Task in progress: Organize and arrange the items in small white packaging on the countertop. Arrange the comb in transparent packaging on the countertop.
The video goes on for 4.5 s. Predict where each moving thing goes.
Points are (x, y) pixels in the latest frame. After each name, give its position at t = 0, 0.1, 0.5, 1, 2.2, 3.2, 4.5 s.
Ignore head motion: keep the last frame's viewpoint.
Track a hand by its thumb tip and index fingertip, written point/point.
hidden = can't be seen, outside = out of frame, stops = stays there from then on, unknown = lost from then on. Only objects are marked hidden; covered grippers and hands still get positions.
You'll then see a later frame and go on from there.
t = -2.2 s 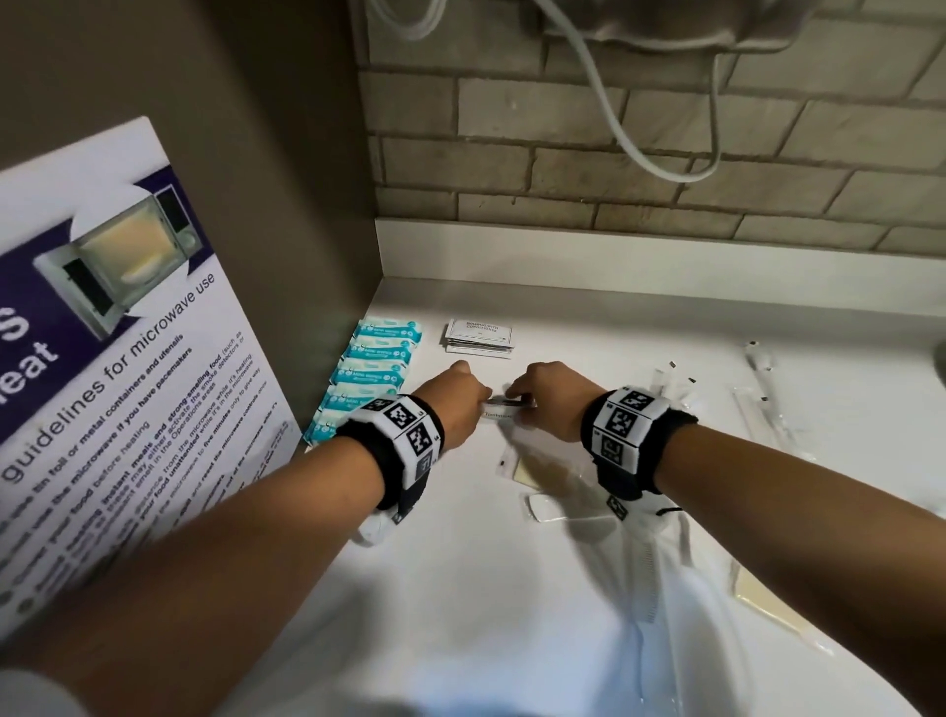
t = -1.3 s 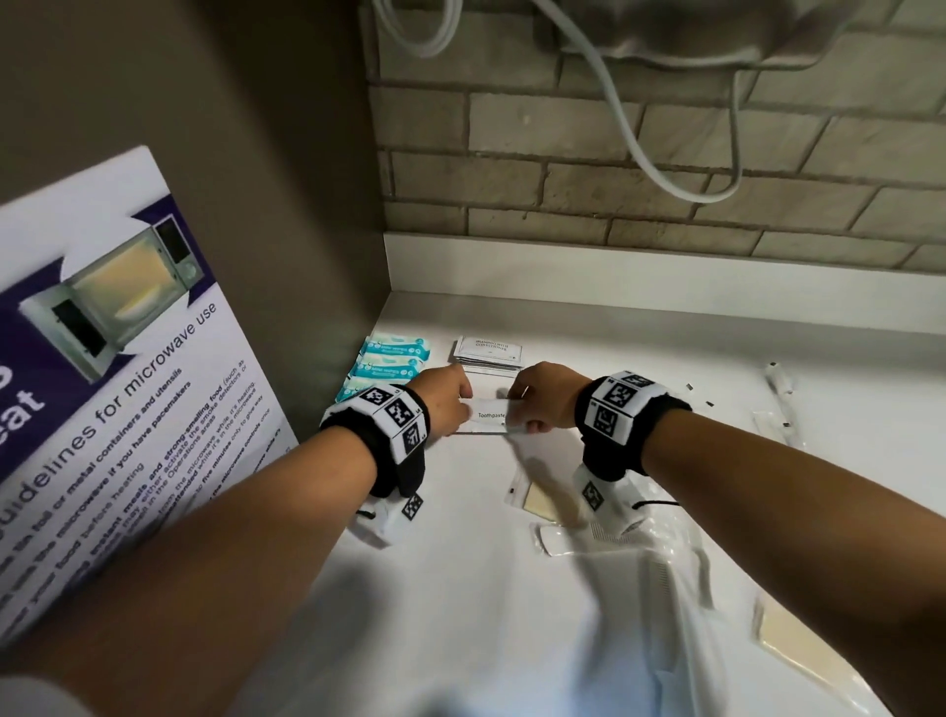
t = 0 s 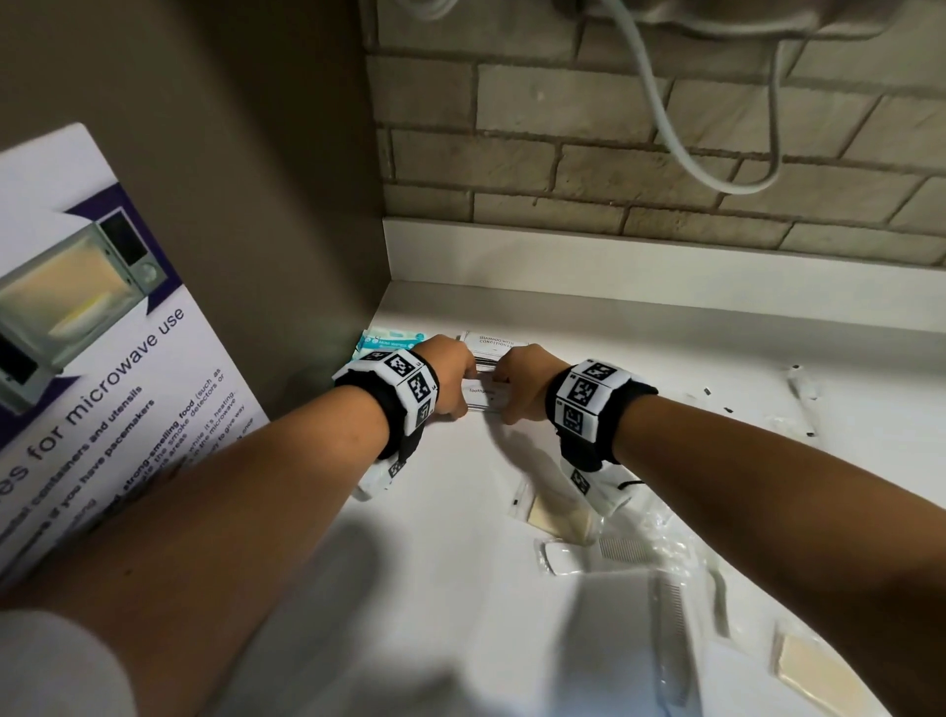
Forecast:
cream packets in clear wrap: (559, 514) (559, 514) (559, 514) (559, 514) (763, 503) (762, 488) (488, 496)
left hand: (458, 410)/(472, 378) (460, 405)/(473, 374) (458, 403)/(474, 374) (522, 435)/(538, 410) (770, 528)/(757, 492) (771, 511)/(758, 458) (496, 438)/(506, 455)
right hand: (499, 417)/(502, 395) (501, 414)/(502, 391) (501, 411)/(505, 389) (569, 452)/(566, 402) outside/(853, 708) (843, 608)/(822, 524) (518, 539)/(501, 453)

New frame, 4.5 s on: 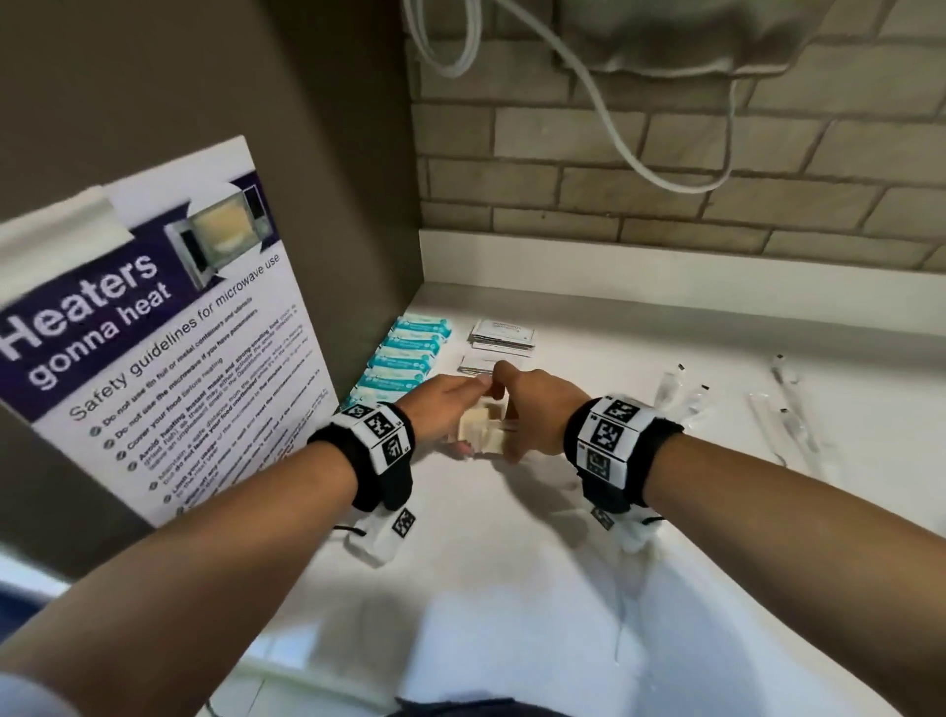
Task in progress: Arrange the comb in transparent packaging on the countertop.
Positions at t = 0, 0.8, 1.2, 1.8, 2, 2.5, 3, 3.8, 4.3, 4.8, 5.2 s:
cream packets in clear wrap: (485, 429) (497, 444) (498, 439) (492, 435) (489, 432) (491, 423) (486, 424) (489, 425) (490, 426) (484, 406) (480, 403)
left hand: (492, 380)/(502, 399) (488, 467)/(489, 423) (480, 458)/(497, 415) (486, 463)/(486, 428) (495, 467)/(491, 421) (492, 445)/(482, 416) (498, 449)/(486, 416) (495, 464)/(483, 423) (477, 442)/(481, 414) (479, 414)/(463, 383) (474, 406)/(461, 383)
right hand: (507, 463)/(498, 396) (520, 456)/(524, 436) (510, 457)/(511, 434) (494, 462)/(508, 428) (497, 455)/(504, 420) (509, 430)/(499, 415) (503, 419)/(501, 422) (506, 441)/(506, 427) (506, 439)/(504, 417) (498, 422)/(501, 400) (495, 413)/(506, 404)

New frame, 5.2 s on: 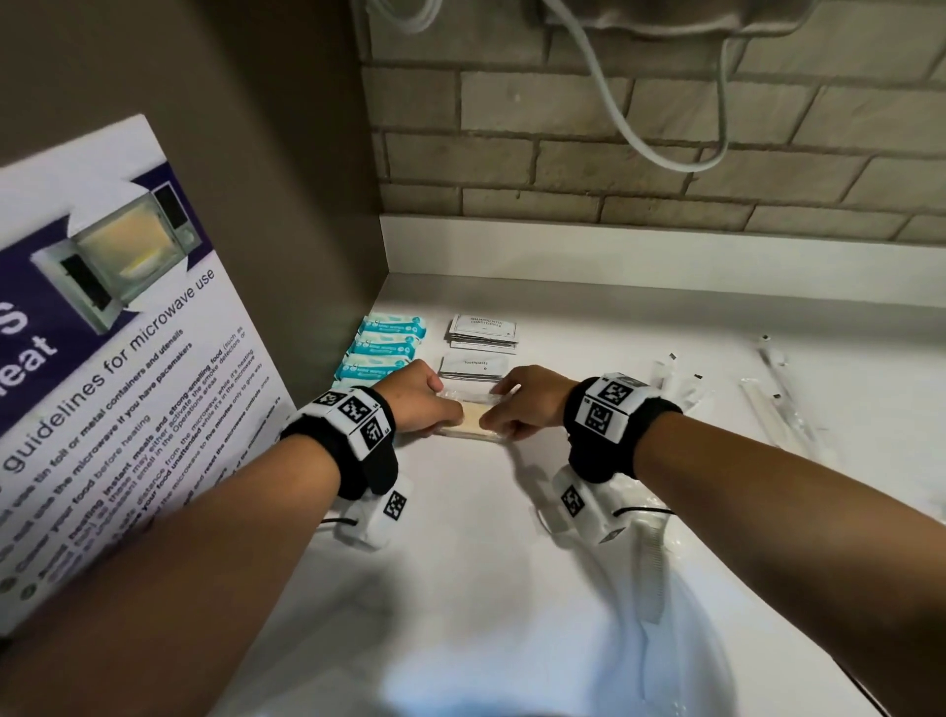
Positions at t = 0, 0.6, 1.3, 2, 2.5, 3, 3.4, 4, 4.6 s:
wrapped white toothbrush: (664, 371) (664, 371) (664, 371) (731, 426) (680, 379) (639, 373) (641, 371) (601, 388) (593, 384)
wrapped white toothbrush: (692, 389) (692, 389) (692, 389) (675, 457) (636, 405) (618, 405) (622, 404) (588, 398) (582, 396)
left hand: (461, 418)/(444, 392) (462, 409)/(438, 389) (597, 398)/(573, 390) (691, 441)/(649, 434) (608, 384)/(607, 392) (581, 387)/(567, 387) (607, 426)/(595, 389) (574, 437)/(563, 392) (570, 431)/(558, 396)
right hand: (486, 425)/(498, 415) (485, 418)/(495, 419) (669, 379)/(684, 397) (679, 400)/(698, 414) (646, 360)/(663, 340) (615, 357)/(634, 366) (648, 453)/(632, 397) (609, 455)/(598, 399) (604, 454)/(594, 400)

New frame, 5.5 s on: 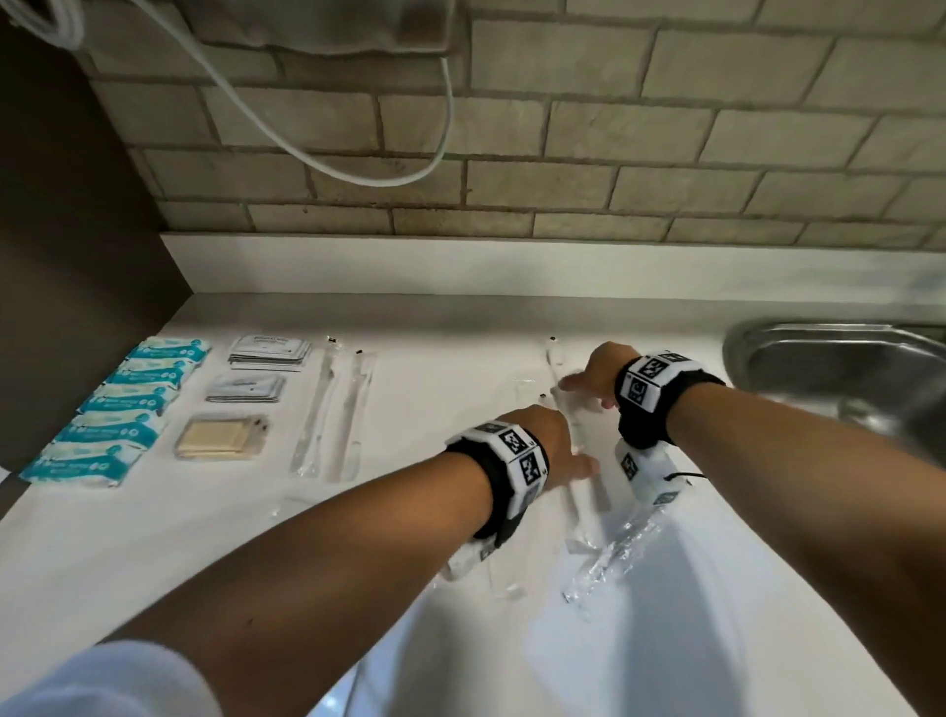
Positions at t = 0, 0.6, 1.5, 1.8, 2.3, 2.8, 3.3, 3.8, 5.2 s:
bunch of wrapped toothbrushes: (568, 399) (624, 353) (488, 373) (390, 393) (269, 448) (382, 444) (444, 409) (435, 412) (415, 419)
comb in transparent packaging: (349, 524) (349, 524) (349, 524) (349, 524) (350, 546) (475, 473) (537, 396) hidden (542, 394)
comb in transparent packaging: (361, 615) (361, 615) (361, 615) (361, 615) (347, 669) (526, 550) (564, 466) hidden hidden
combs in transparent packaging: hidden hidden (475, 549) (475, 549) (475, 549) (539, 445) (598, 374) (604, 394) (604, 394)
left hand: (596, 460)/(553, 461) (592, 477)/(571, 459) (468, 362)/(457, 377) (406, 364)/(397, 372) (311, 419)/(290, 412) (415, 421)/(399, 405) (459, 393)/(439, 384) (451, 404)/(439, 419) (409, 405)/(405, 396)
right hand: (549, 386)/(588, 399) (595, 344)/(612, 357) (491, 367)/(516, 346) (401, 396)/(413, 389) (342, 645)/(348, 553) (526, 541)/(492, 480) (571, 455)/(559, 416) (475, 446)/(472, 425) (437, 448)/(433, 406)

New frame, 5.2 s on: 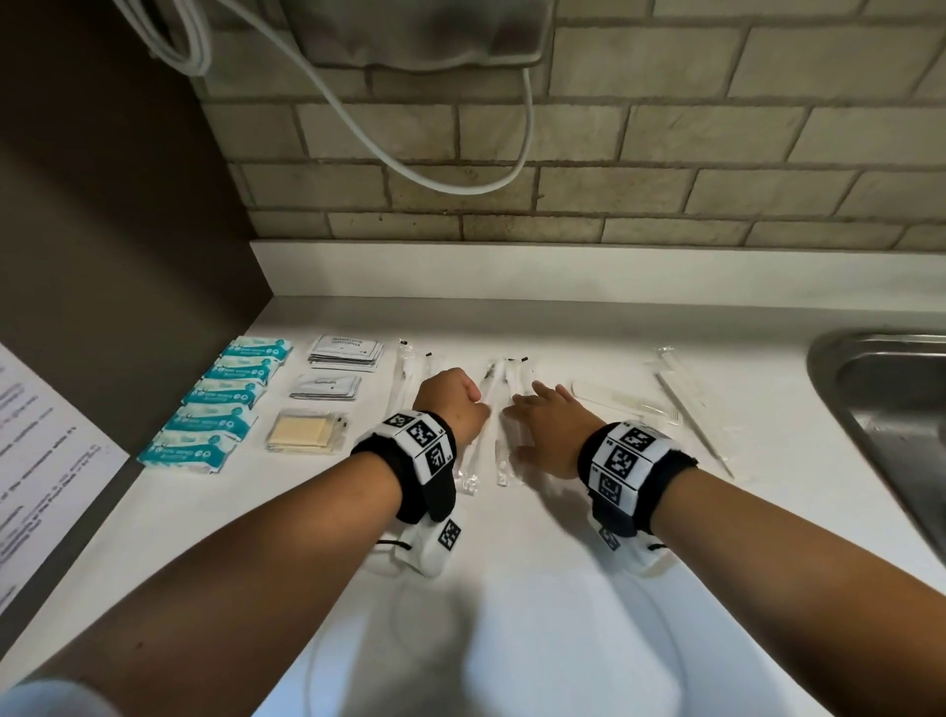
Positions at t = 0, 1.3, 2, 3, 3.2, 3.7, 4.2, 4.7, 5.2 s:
bunch of wrapped toothbrushes: (494, 418) (479, 416) (482, 412) (500, 413) (501, 411) (502, 410) (500, 410) (489, 394) (489, 394)
combs in transparent packaging: (695, 409) (695, 409) (695, 409) (695, 409) (695, 409) (695, 409) (695, 409) (690, 380) (711, 378)
left hand: (480, 404)/(477, 396) (467, 411)/(456, 391) (477, 441)/(472, 407) (516, 462)/(503, 425) (515, 460)/(504, 418) (514, 457)/(505, 417) (515, 451)/(507, 417) (615, 372)/(622, 359) (613, 403)/(603, 391)
right hand: (509, 448)/(502, 406) (492, 455)/(489, 408) (494, 452)/(495, 414) (538, 461)/(527, 405) (527, 454)/(521, 397) (525, 449)/(524, 397) (523, 444)/(516, 387) (678, 410)/(692, 389) (706, 411)/(716, 416)

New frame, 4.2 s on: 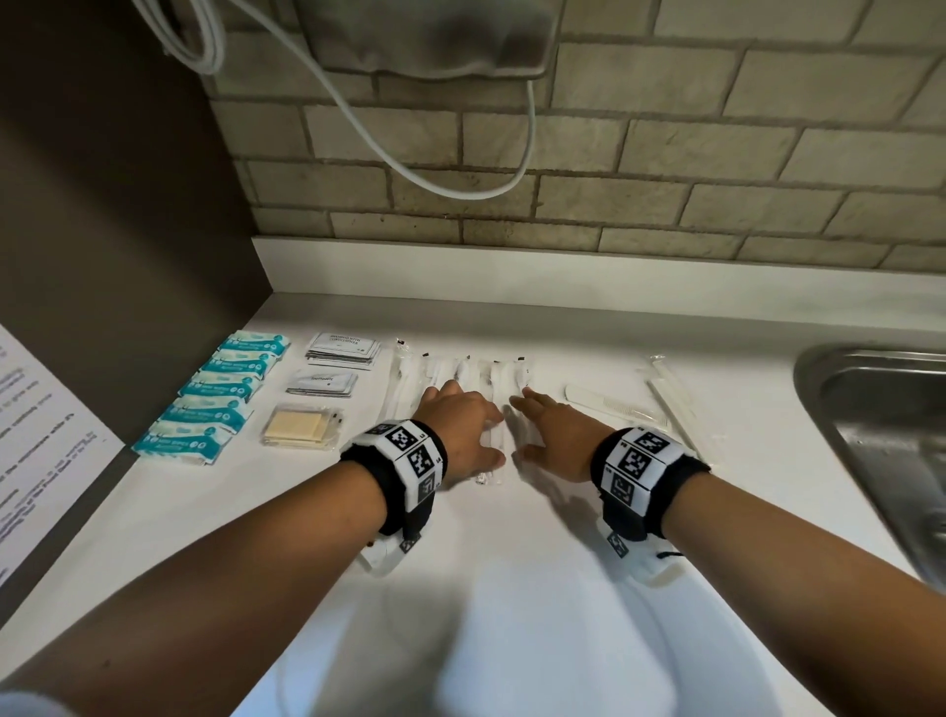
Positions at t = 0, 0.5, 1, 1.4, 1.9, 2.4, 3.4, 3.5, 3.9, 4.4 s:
bunch of wrapped toothbrushes: (495, 414) (487, 397) stops
comb in transparent packaging: (610, 405) (610, 405) (620, 403) (595, 427) hidden hidden hidden hidden (607, 399) (607, 399)
comb in transparent packaging: hidden (622, 467) (622, 467) (622, 467) (614, 473) (618, 438) (647, 464) (655, 467) hidden hidden
combs in transparent packaging: (681, 408) (682, 389) (702, 388) (720, 392) (720, 408) (723, 422) (742, 406) (744, 411) (732, 410) (730, 435)
left hand: (508, 455)/(501, 422) (608, 380)/(616, 368) (606, 411)/(596, 399) (615, 424)/(591, 404) (635, 484)/(636, 447) (656, 445)/(633, 446) (681, 427)/(665, 408) (697, 430)/(677, 415) (723, 449)/(703, 441) (724, 461)/(714, 451)
right hand: (516, 448)/(511, 392) (669, 419)/(684, 400) (697, 422)/(706, 427) (729, 411)/(729, 414) (716, 421)/(710, 405) (715, 425)/(706, 403) (750, 417)/(751, 409) (758, 423)/(756, 412) (750, 451)/(732, 418) (741, 431)/(722, 407)

